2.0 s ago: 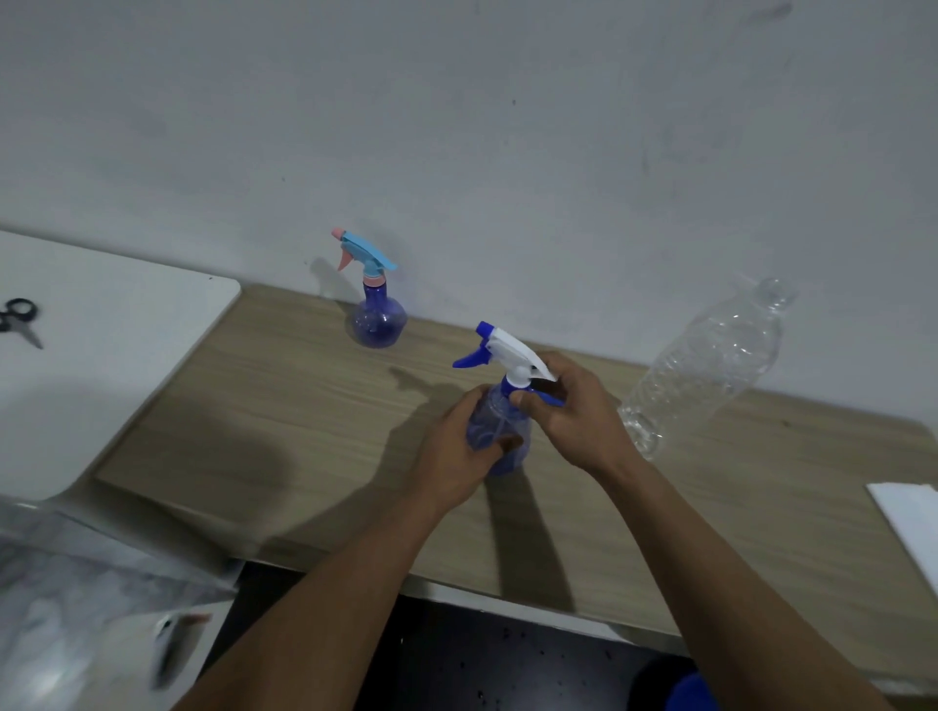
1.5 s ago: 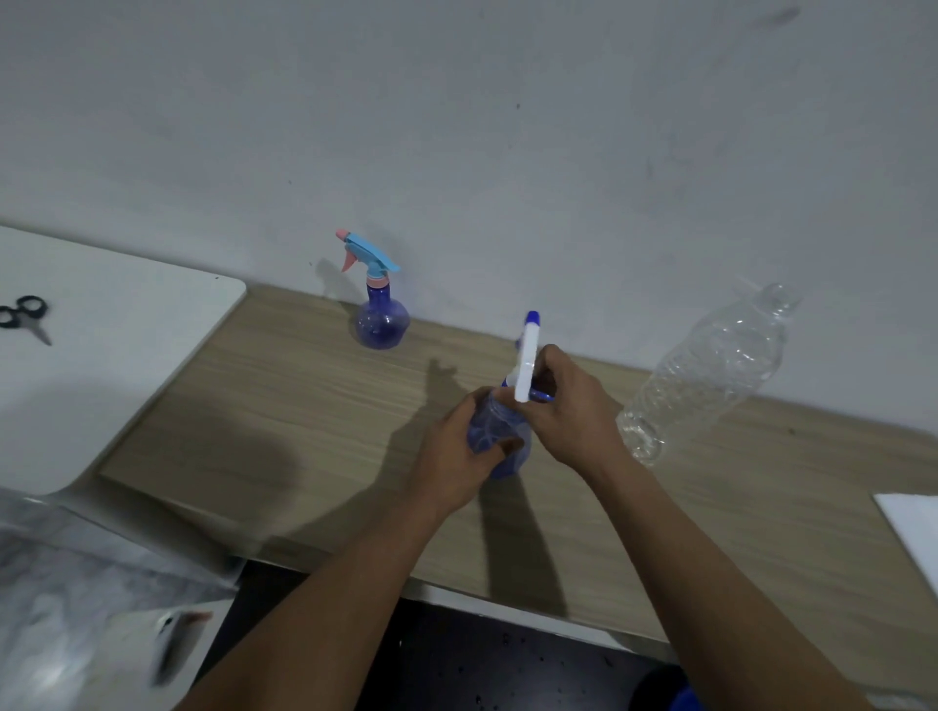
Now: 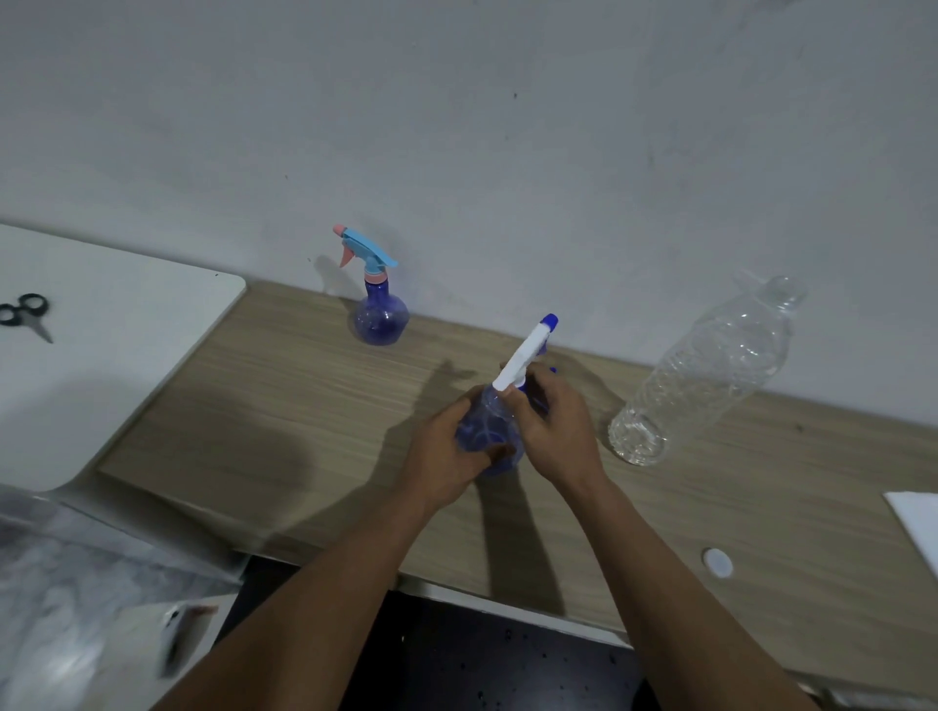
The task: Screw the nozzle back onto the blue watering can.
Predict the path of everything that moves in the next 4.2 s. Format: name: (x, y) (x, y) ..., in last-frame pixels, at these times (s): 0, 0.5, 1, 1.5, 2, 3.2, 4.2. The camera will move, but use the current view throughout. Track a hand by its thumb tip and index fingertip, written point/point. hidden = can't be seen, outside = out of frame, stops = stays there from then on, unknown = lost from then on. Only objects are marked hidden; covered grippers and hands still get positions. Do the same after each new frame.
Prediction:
tall blue spray bottle: (491, 430) (487, 426) (486, 427) (508, 472) (515, 617) (545, 683) (429, 493)
white and blue spray nozzle: (525, 353) (524, 352) (528, 354) (542, 362) (445, 458) (438, 516) (404, 371)
left hand: (514, 447)/(492, 391) (517, 448)/(491, 394) (508, 449)/(484, 397) (462, 466)/(437, 426) (345, 451)/(330, 415) (291, 480)/(275, 428) (349, 467)/(360, 407)
right hand: (501, 388)/(509, 392) (503, 385)/(505, 393) (502, 385)/(511, 387) (531, 369)/(531, 376) (428, 498)/(434, 506) (393, 552)/(425, 567) (401, 398)/(402, 390)

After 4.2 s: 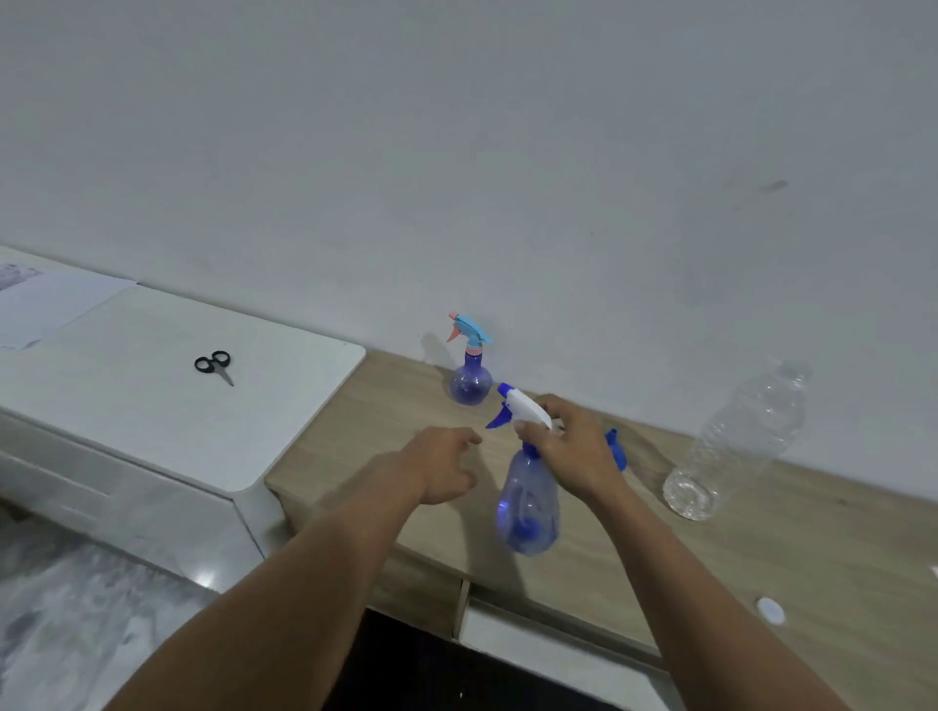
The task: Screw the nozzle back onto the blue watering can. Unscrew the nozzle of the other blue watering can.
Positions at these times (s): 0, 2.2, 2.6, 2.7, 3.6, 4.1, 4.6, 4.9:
tall blue spray bottle: (528, 506) (544, 385) stops
white and blue spray nozzle: (522, 408) (546, 330) stops
round blue spray bottle: (471, 383) (466, 381) (478, 412) (491, 422) (610, 542) (614, 558) (604, 545) (597, 538)
light blue and pink spray nozzle: (469, 330) (462, 334) (477, 356) (491, 365) (634, 493) (634, 510) (628, 497) (628, 498)
left hand: (471, 479)/(475, 439) (469, 403)/(466, 400) (489, 427)/(483, 402) (504, 435)/(497, 412) (630, 564)/(628, 526) (637, 577)/(633, 542) (619, 564)/(616, 527) (618, 558)/(614, 515)
right hand: (521, 425)/(520, 420) (470, 338)/(472, 329) (487, 364)/(483, 357) (502, 374)/(498, 365) (623, 516)/(646, 500) (629, 528)/(634, 511) (620, 513)/(632, 499) (617, 511)/(629, 496)

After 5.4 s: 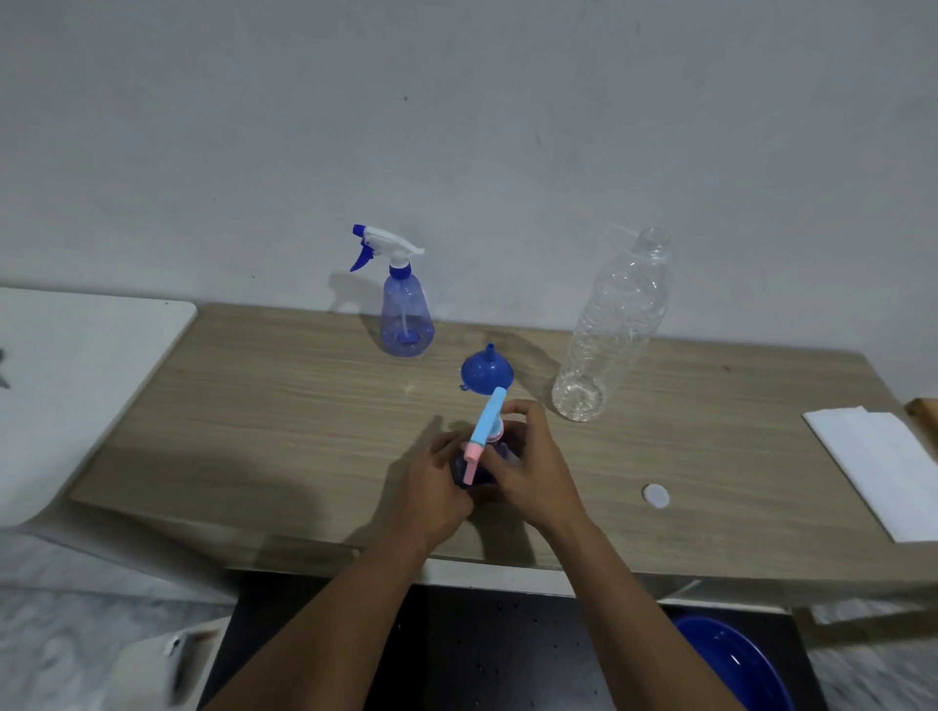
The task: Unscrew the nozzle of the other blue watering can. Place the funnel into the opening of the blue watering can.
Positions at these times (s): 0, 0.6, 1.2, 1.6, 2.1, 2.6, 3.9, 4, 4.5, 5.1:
round blue spray bottle: (472, 469) (473, 459) (481, 450) (463, 450) (462, 450) (457, 448) (457, 449) (458, 448) (454, 450) (449, 453)
light blue and pink spray nozzle: (487, 424) (493, 404) (548, 284) (541, 402) (531, 446) hidden (532, 449) stops
blue funnel: (487, 369) (487, 369) (487, 369) (487, 369) (487, 369) (487, 369) (469, 347) (458, 359) (451, 396) (451, 395)
left hand: (498, 485)/(480, 435) (496, 484)/(480, 440) (490, 484)/(476, 432) (475, 490)/(461, 438) (477, 480)/(456, 427) (471, 476)/(452, 424) (468, 478)/(452, 430) (466, 479)/(450, 430) (450, 484)/(446, 440) (460, 482)/(447, 434)
right hand: (477, 444)/(489, 415) (488, 416)/(510, 364) (544, 302)/(567, 242) (552, 422)/(558, 401) (545, 463)/(556, 433) (513, 404)/(517, 377) (471, 364)/(483, 327) (458, 386)/(474, 343) (439, 449)/(455, 361) (460, 437)/(449, 392)

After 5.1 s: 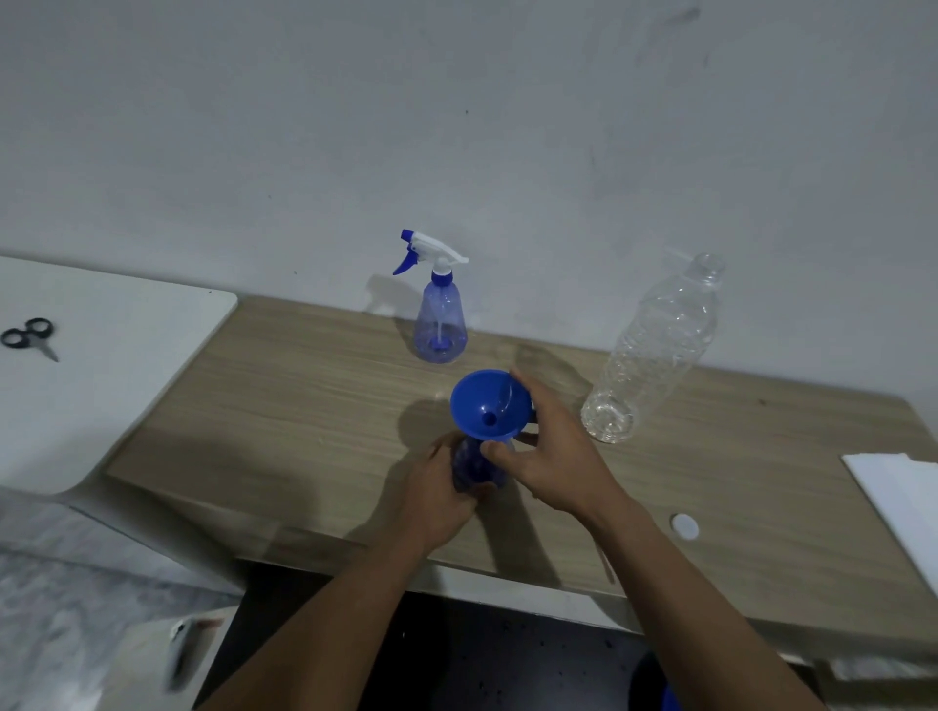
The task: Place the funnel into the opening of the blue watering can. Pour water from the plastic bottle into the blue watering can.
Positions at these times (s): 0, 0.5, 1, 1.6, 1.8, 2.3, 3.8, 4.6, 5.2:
clear plastic bottle: (655, 347) (655, 347) (655, 347) (641, 346) (667, 321) (623, 339) (647, 388) (653, 372) (668, 364)
left hand: (487, 493)/(477, 443) (506, 466)/(427, 391) (540, 417)/(466, 354) (531, 418)/(492, 393) (527, 425)/(509, 401) (518, 432)/(500, 391) (514, 433)/(491, 376) stops
right hand: (496, 448)/(492, 401) (560, 382)/(593, 334) (636, 331)/(737, 294) (609, 334)/(693, 277) (622, 311)/(711, 240) (600, 357)/(601, 261) (598, 393)/(527, 332) (601, 381)/(522, 327) (607, 378)/(526, 325)

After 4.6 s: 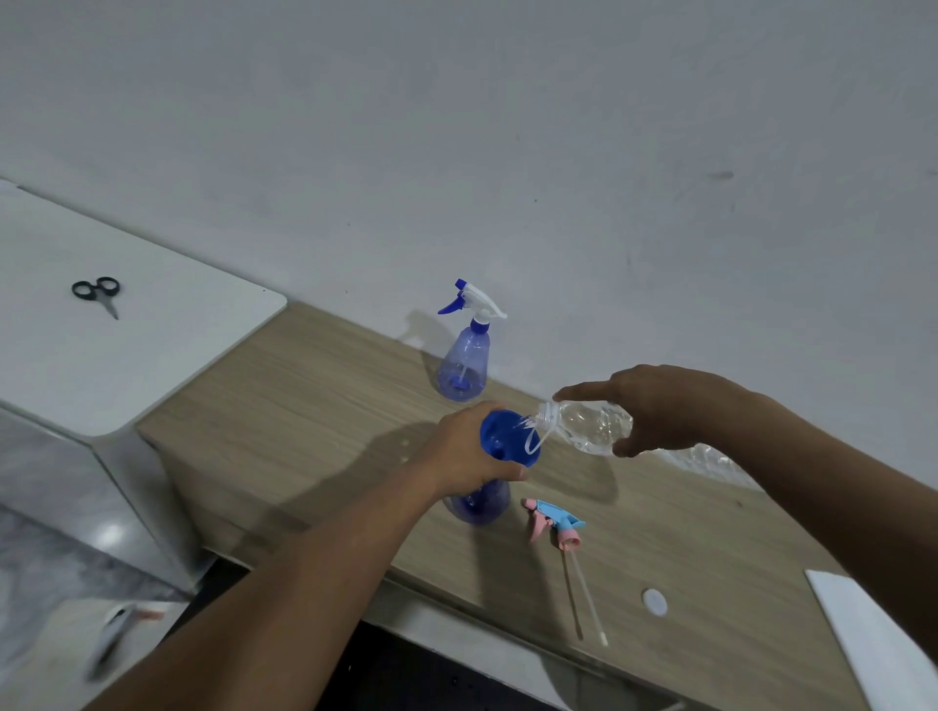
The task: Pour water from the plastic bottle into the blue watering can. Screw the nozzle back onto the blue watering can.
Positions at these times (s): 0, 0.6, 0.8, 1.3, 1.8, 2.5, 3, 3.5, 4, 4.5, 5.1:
round blue spray bottle: (479, 503) (479, 503) (479, 503) (479, 503) (479, 503) (479, 503) (479, 503) (474, 489) (480, 493) (479, 487) (448, 472)
blue funnel: (509, 438) (508, 438) (509, 437) (511, 437) (513, 437) (515, 437) (516, 437) (508, 431) (499, 424) (522, 426) (516, 421)
clear plastic bottle: (660, 440) (672, 435) (674, 435) (664, 440) (628, 455) (616, 416) (620, 406) stops
left hand: (527, 473)/(518, 417) (529, 474)/(516, 418) (531, 473)/(518, 417) (527, 473)/(520, 421) (526, 474)/(521, 425) (532, 472)/(518, 410) (538, 471)/(511, 394) (501, 510)/(496, 478) (481, 484)/(490, 476) (497, 502)/(491, 464) (468, 486)/(459, 461)
right hand: (610, 442)/(551, 382) (615, 440)/(555, 381) (614, 440)/(556, 382) (611, 446)/(556, 385) (597, 453)/(584, 373) (609, 409)/(669, 362) (625, 417)/(706, 377) (479, 437)/(530, 391) (478, 443)/(493, 397) (495, 441)/(512, 393) (499, 438)/(526, 404)

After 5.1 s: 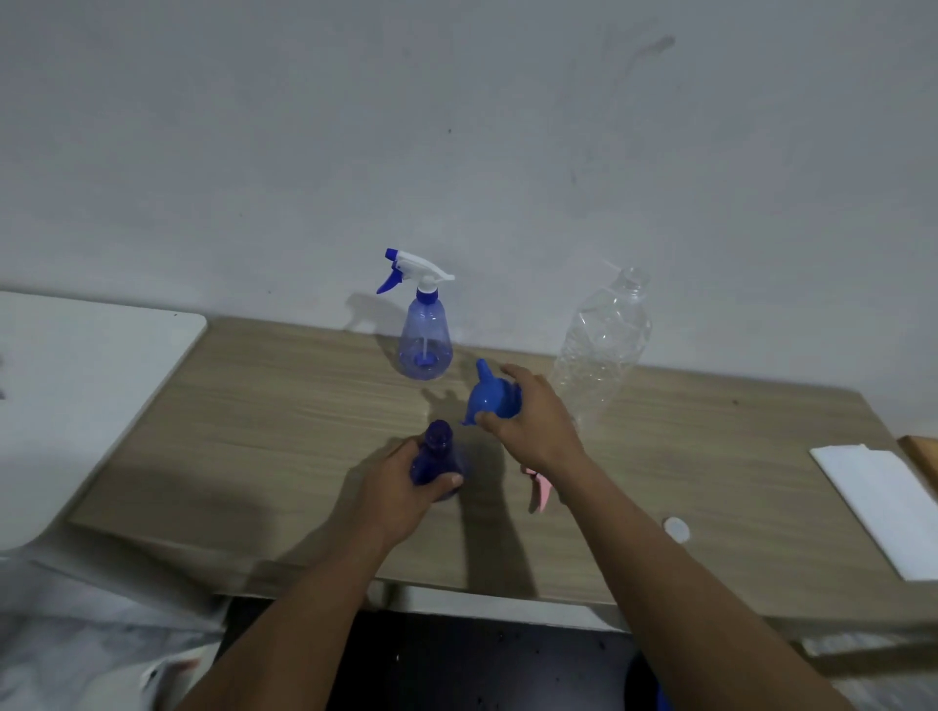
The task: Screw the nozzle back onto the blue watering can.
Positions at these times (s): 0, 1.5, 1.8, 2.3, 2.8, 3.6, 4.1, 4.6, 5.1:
round blue spray bottle: (437, 459) (457, 478) (457, 478) (460, 479) (457, 486) (450, 487) stops
light blue and pink spray nozzle: (539, 488) (536, 445) (528, 329) (457, 416) (445, 434) (463, 424) stops
blue funnel: (492, 396) (489, 439) stops
left hand: (459, 478)/(443, 452) (468, 488)/(456, 459) (463, 492)/(451, 459) (466, 488)/(456, 462) (462, 488)/(450, 449) (455, 495)/(449, 462) (446, 504)/(447, 468) (455, 501)/(452, 459) (453, 511)/(452, 464)
right hand: (478, 418)/(499, 371) (540, 458)/(549, 432) (524, 350)/(533, 315) (458, 428)/(463, 406) (453, 456)/(444, 440) (445, 454)/(463, 444) (439, 460)/(462, 445) (454, 452)/(457, 452) (456, 448)/(458, 460)

